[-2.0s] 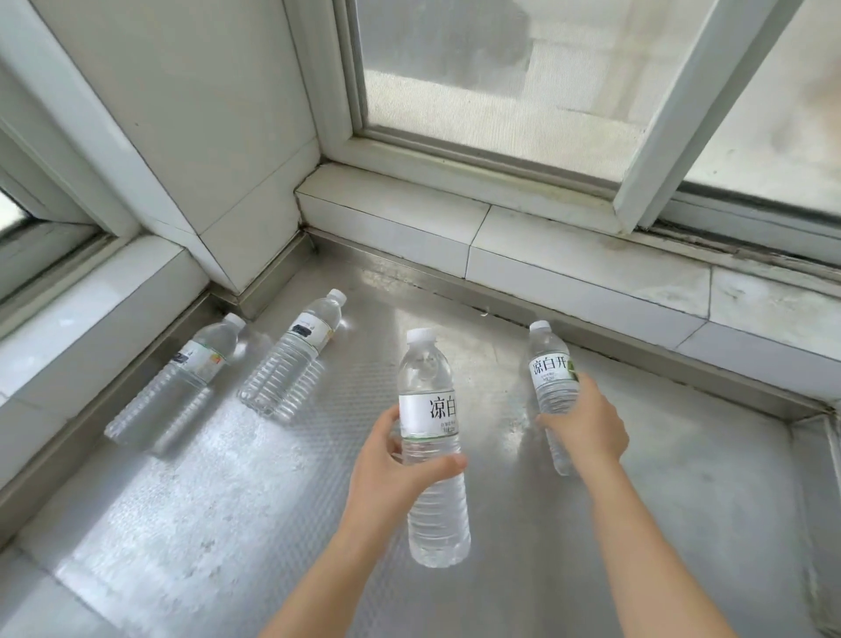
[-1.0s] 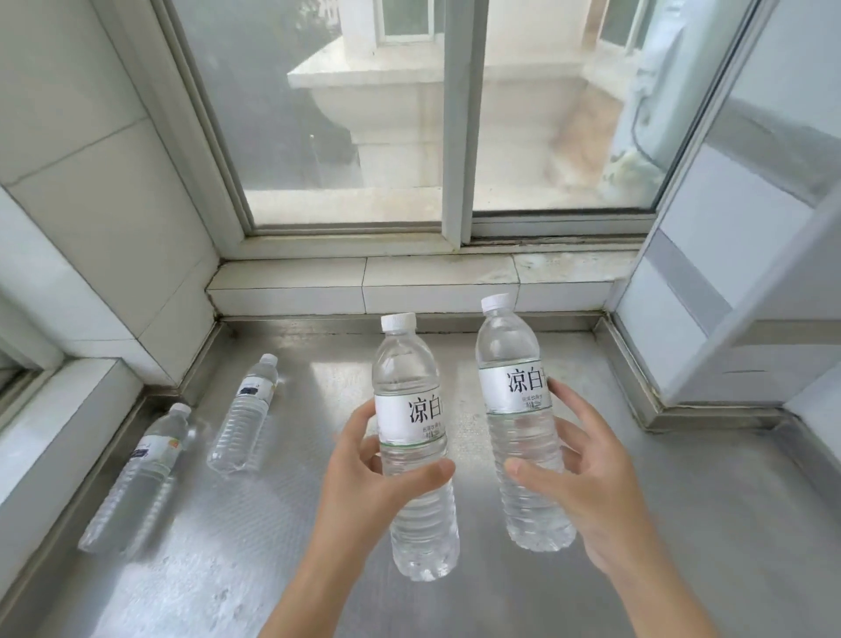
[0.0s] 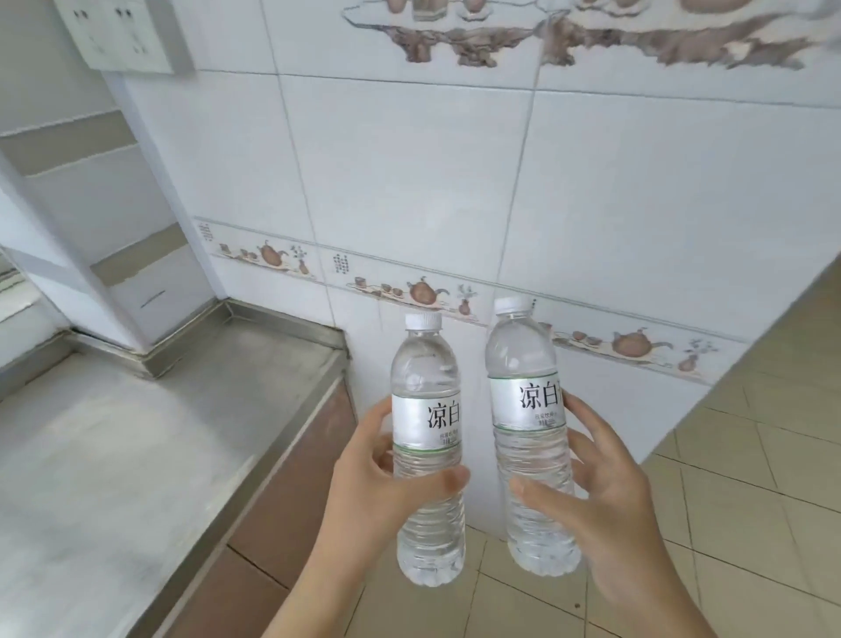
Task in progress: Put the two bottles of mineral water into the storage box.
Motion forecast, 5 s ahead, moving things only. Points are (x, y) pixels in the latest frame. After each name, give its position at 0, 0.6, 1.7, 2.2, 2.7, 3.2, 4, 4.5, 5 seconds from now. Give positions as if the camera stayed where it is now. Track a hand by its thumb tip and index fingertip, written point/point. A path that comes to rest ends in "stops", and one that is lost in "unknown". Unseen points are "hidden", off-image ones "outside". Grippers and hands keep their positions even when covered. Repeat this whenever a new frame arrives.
clear water bottle with white cap: (427, 450) outside outside outside outside outside outside outside outside
clear water bottle with white cap: (531, 437) outside outside outside outside outside outside outside outside
left hand: (462, 486)/(424, 405) outside outside outside outside outside outside outside outside
right hand: (511, 497)/(550, 397) outside outside outside outside outside outside outside outside

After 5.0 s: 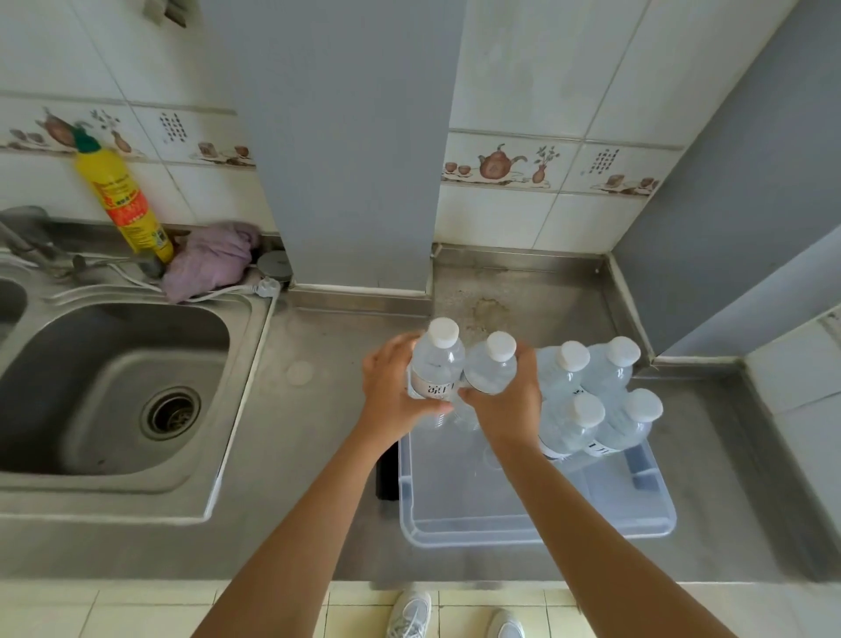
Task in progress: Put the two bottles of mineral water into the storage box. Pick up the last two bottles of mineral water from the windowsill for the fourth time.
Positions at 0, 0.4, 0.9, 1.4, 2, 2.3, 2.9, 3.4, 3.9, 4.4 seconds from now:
left hand: (459, 407)/(430, 345) (453, 401)/(417, 335) (511, 461)/(498, 407) outside unknown
right hand: (460, 388)/(502, 343) (490, 391)/(515, 347) (611, 530)/(651, 471) outside unknown

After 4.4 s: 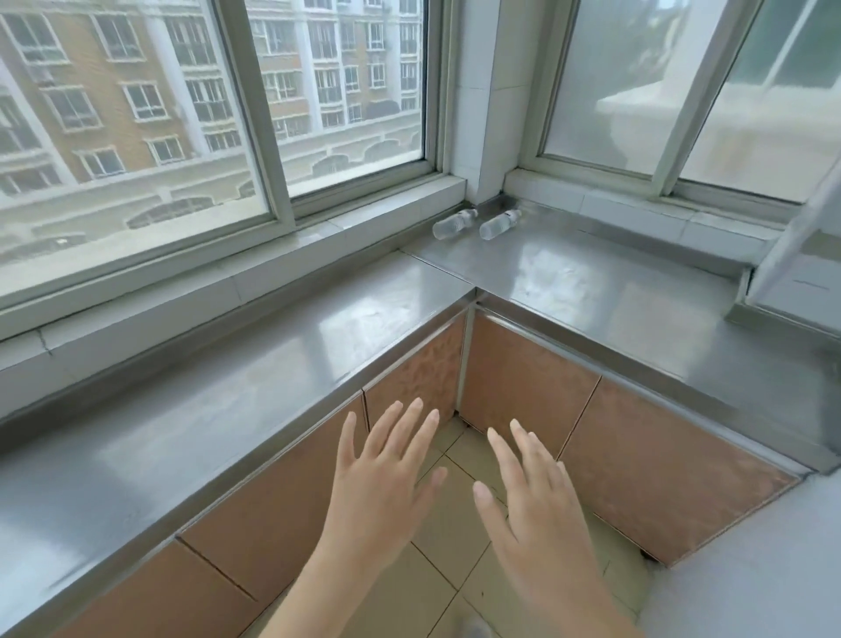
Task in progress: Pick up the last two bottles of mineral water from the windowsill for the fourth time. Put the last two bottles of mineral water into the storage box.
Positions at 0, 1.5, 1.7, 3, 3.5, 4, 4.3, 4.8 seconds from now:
clear water bottle with orange mark on label: (455, 224) (455, 224) (455, 224) (457, 205) (456, 181) (449, 179) (421, 201) (325, 358)
clear water bottle with green leaf on label: (499, 225) (499, 225) (499, 225) (492, 224) (491, 188) (475, 183) (442, 190) (337, 295)
left hand: (437, 471)/(429, 420) (494, 222)/(483, 223) (486, 221)/(478, 207) (466, 206)/(454, 192) (469, 182)/(449, 165) (472, 178)/(433, 155) (444, 196)/(402, 172) (367, 316)/(262, 323)
right hand: (483, 484)/(489, 426) (520, 207)/(524, 204) (508, 211)/(514, 206) (486, 217)/(498, 213) (488, 188)/(492, 177) (483, 188)/(477, 158) (462, 201)/(438, 157) (395, 310)/(302, 239)

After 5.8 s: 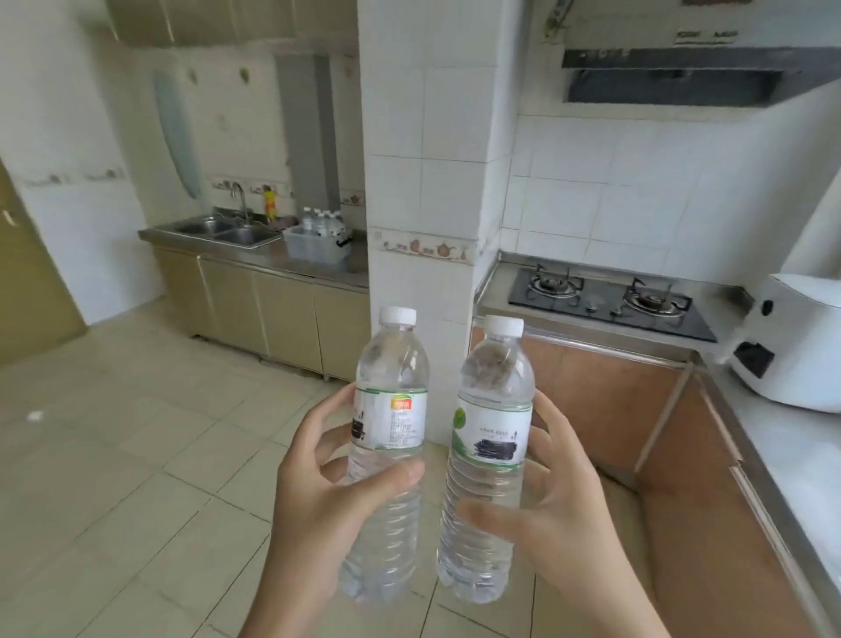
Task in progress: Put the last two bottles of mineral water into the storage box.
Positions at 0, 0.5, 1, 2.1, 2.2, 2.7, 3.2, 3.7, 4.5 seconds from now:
clear water bottle with orange mark on label: (386, 454) (283, 341) (202, 273) (222, 213) (226, 211) (258, 203) (287, 199) (301, 213) (303, 225)
clear water bottle with green leaf on label: (485, 459) (351, 333) (255, 270) (253, 217) (255, 214) (280, 206) (302, 203) (308, 214) (311, 222)
left hand: (426, 480)/(364, 385) (308, 351)/(262, 306) (218, 280)/(191, 250) (231, 216)/(213, 202) (235, 216)/(219, 200) (264, 207)/(255, 195) (292, 202)/(284, 194) (303, 219)/(301, 209) (304, 228)/(305, 221)
right hand: (457, 522)/(511, 389) (336, 370)/(367, 289) (251, 300)/(263, 241) (247, 230)/(261, 202) (249, 227)/(261, 199) (271, 215)/(288, 197) (295, 211)/(310, 195) (301, 220)/(313, 209) (307, 225)/(316, 217)

